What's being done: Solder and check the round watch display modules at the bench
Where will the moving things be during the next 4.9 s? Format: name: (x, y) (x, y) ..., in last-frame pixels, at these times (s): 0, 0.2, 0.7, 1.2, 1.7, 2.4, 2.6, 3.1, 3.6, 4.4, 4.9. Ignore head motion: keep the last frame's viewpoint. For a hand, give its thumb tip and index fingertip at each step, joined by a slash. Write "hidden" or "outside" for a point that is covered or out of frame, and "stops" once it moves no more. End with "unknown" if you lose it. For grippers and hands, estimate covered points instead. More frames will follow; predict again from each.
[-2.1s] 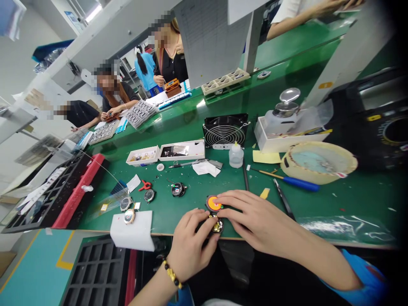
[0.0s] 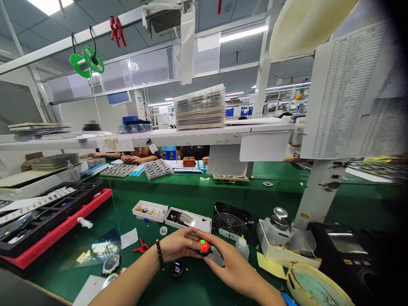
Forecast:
round black smartwatch module: (203, 247) (202, 227) (208, 233) (207, 227) (210, 225) (214, 219) (215, 219) (216, 219) (218, 220) (219, 221) (216, 214)
left hand: (306, 248)/(307, 235) (305, 240)/(304, 220) (306, 254)/(315, 232) (304, 250)/(310, 234) (306, 250)/(310, 229) (308, 248)/(306, 228) (308, 248)/(308, 230) (308, 249)/(309, 231) (310, 250)/(311, 232) (310, 248)/(314, 234) (302, 243)/(308, 228)
right hand: (311, 259)/(299, 232) (310, 242)/(305, 224) (308, 237)/(309, 244) (309, 236)/(309, 243) (311, 242)/(309, 240) (312, 241)/(311, 241) (310, 241)/(309, 242) (310, 243)/(309, 240) (310, 245)/(310, 243) (310, 244)/(311, 245) (312, 237)/(309, 241)

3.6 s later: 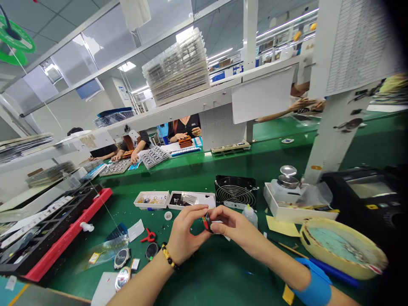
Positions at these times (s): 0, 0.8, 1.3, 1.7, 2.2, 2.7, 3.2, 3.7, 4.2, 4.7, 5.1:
round black smartwatch module: (208, 223) (209, 223) (206, 217) (208, 218) (216, 214) (216, 222) (216, 219) (216, 220) (218, 216) stops
left hand: (315, 228)/(313, 211) (315, 226)/(316, 211) (307, 222)/(310, 207) (308, 223)/(312, 208) (313, 219)/(311, 212) (311, 222)/(310, 219) (312, 220)/(309, 201) (318, 230)/(313, 211) (321, 234)/(315, 212) stops
right hand: (313, 224)/(315, 221) (313, 223)/(316, 222) (314, 215)/(313, 219) (311, 217)/(314, 220) (317, 211)/(319, 210) (317, 213)/(314, 213) (316, 213)/(317, 214) (313, 213)/(313, 216) (316, 209)/(314, 221) (318, 208)/(317, 223) (316, 213)/(314, 221)

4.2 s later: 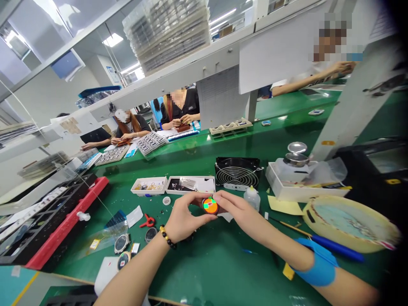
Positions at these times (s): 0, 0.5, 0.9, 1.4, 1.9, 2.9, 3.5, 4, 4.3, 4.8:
round black smartwatch module: (210, 206) (211, 205) (210, 203) (212, 202) (214, 200) (213, 195) (209, 203) (210, 219) (210, 222) (211, 223)
left hand: (321, 217)/(315, 195) (321, 217)/(314, 195) (320, 216)/(314, 195) (319, 215)/(315, 196) (318, 217)/(316, 197) (313, 211)/(316, 197) stops
right hand: (316, 193)/(313, 204) (318, 191)/(317, 206) (316, 196)/(313, 204) (310, 203)/(308, 201) (313, 199)/(312, 205) (311, 207)/(307, 199) (313, 205)/(305, 194) (313, 202)/(306, 194) (312, 205)/(307, 195) (312, 205)/(308, 195)

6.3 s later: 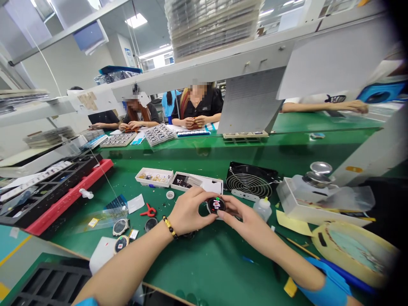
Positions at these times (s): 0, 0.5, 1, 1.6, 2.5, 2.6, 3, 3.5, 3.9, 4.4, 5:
round black smartwatch module: (216, 206) (216, 205) (217, 207) (220, 208) (223, 209) (223, 209) (223, 208) (224, 207) (223, 206) (222, 200) (225, 204)
right hand: (320, 207)/(315, 196) (322, 205)/(317, 197) (322, 206)/(317, 197) (319, 208)/(317, 201) (319, 210)/(318, 204) (319, 210)/(318, 204) (318, 210)/(318, 203) (319, 209)/(318, 204) (318, 212)/(317, 203) (318, 210)/(314, 201) (318, 211)/(315, 207)

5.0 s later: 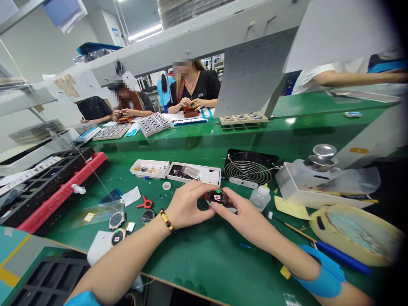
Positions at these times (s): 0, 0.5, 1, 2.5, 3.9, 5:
right hand: (315, 200)/(313, 196) (315, 200)/(314, 197) (315, 200)/(314, 197) (315, 202)/(316, 199) (314, 201)/(316, 200) (320, 191)/(311, 193)

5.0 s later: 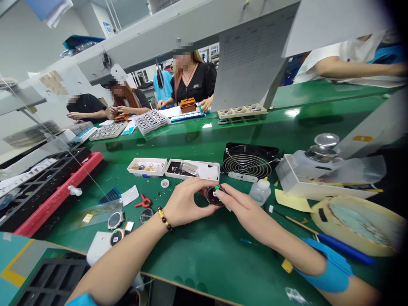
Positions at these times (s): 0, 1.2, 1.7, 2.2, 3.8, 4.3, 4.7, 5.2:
round black smartwatch module: (215, 195) hidden hidden (272, 258) hidden hidden (247, 211) (221, 198)
right hand: (318, 187)/(309, 189) (351, 180)/(332, 212) (343, 181)/(328, 211) (342, 180)/(322, 193) unknown

